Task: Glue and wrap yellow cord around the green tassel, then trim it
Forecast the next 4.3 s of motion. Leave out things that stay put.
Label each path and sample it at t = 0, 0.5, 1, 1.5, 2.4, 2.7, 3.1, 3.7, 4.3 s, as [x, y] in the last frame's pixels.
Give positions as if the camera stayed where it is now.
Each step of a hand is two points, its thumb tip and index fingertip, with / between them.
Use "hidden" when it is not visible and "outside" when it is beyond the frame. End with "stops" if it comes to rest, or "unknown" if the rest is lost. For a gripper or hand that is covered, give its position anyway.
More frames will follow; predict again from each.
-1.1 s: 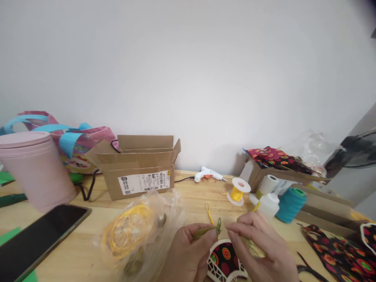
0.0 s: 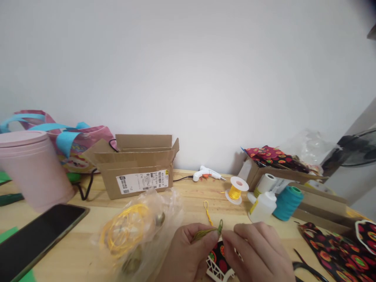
left hand: [222, 232]/[225, 238] [220, 234]/[223, 237] [219, 234]/[223, 238] [218, 231]/[222, 237] [222, 228]/[219, 229] [225, 233]/[221, 232] [224, 237]/[223, 234] [220, 230]/[219, 231] [215, 229]/[210, 248]
right hand: [226, 237]/[225, 237] [228, 243]/[224, 238] [227, 241]/[222, 240] [226, 235]/[222, 232] [228, 236]/[223, 235] [227, 235]/[222, 239] [226, 235]/[222, 242] [228, 233]/[227, 242] [223, 237]/[222, 246]

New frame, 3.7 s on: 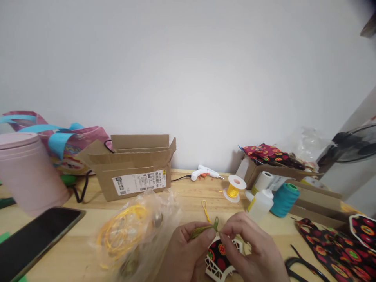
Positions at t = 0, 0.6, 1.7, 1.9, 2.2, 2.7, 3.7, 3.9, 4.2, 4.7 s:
green tassel: [206, 229] [212, 229] [211, 239] [212, 239] [213, 240] stops
left hand: [218, 229]/[217, 230] [212, 228]/[208, 247] [222, 241]/[213, 262] [224, 243]/[214, 262] [221, 247]/[212, 262] [222, 249]/[214, 263] [222, 246]/[218, 264] [225, 245]/[223, 264] [229, 249]/[232, 262] [229, 250]/[228, 266]
right hand: [225, 231]/[224, 241] [221, 236]/[220, 245] [218, 236]/[223, 246] [222, 227]/[220, 239] [221, 228]/[224, 243] [225, 231]/[228, 244] [227, 235]/[221, 240] [229, 239]/[221, 242] stops

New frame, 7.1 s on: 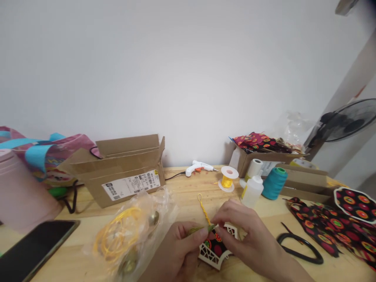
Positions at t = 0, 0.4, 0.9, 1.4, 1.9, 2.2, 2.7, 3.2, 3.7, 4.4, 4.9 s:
green tassel: [203, 230] [203, 231] [201, 230] [201, 231] [203, 231] [203, 232] [209, 231] [195, 229] [195, 246] [208, 259] [208, 249]
black-handled scissors: [285, 241] [285, 241] [285, 241] [285, 241] [285, 241] [285, 241] [285, 241] [285, 241] [277, 253] [258, 240] [253, 229]
left hand: [211, 226]/[210, 247] [213, 231]/[216, 246] [212, 229]/[214, 247] [212, 228]/[215, 242] [212, 231]/[216, 252] [213, 233]/[215, 255] [208, 225]/[205, 256] [207, 222]/[213, 237] [203, 221]/[206, 235] [231, 263]/[236, 271] [226, 247]/[227, 271]
right hand: [220, 225]/[213, 227] [220, 223]/[214, 232] [220, 224]/[213, 228] [219, 227]/[211, 230] [223, 225]/[219, 234] [225, 225]/[220, 237] [223, 222]/[216, 232] [231, 217]/[220, 218] outside/[304, 276] [228, 256]/[228, 211] [234, 249]/[229, 216]

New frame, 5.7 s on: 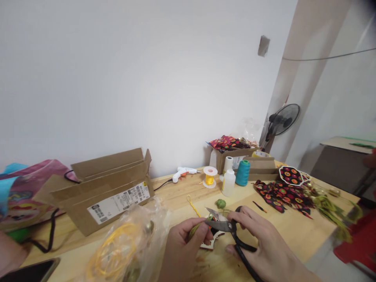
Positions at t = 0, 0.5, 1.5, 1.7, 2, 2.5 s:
green tassel: [197, 229] [197, 229] [198, 231] [199, 241] [197, 241] [201, 238]
black-handled scissors: [231, 227] [229, 232] [241, 233] [254, 219] [254, 216] [255, 209]
left hand: [209, 222]/[214, 230] [211, 223]/[215, 225] [210, 220]/[214, 240] [203, 216]/[212, 233] [201, 216]/[212, 223] [206, 220]/[209, 219]
right hand: [231, 243]/[226, 220] [228, 250]/[222, 224] [238, 238]/[242, 245] [249, 225]/[248, 224] [250, 224]/[249, 212] [250, 218]/[246, 208]

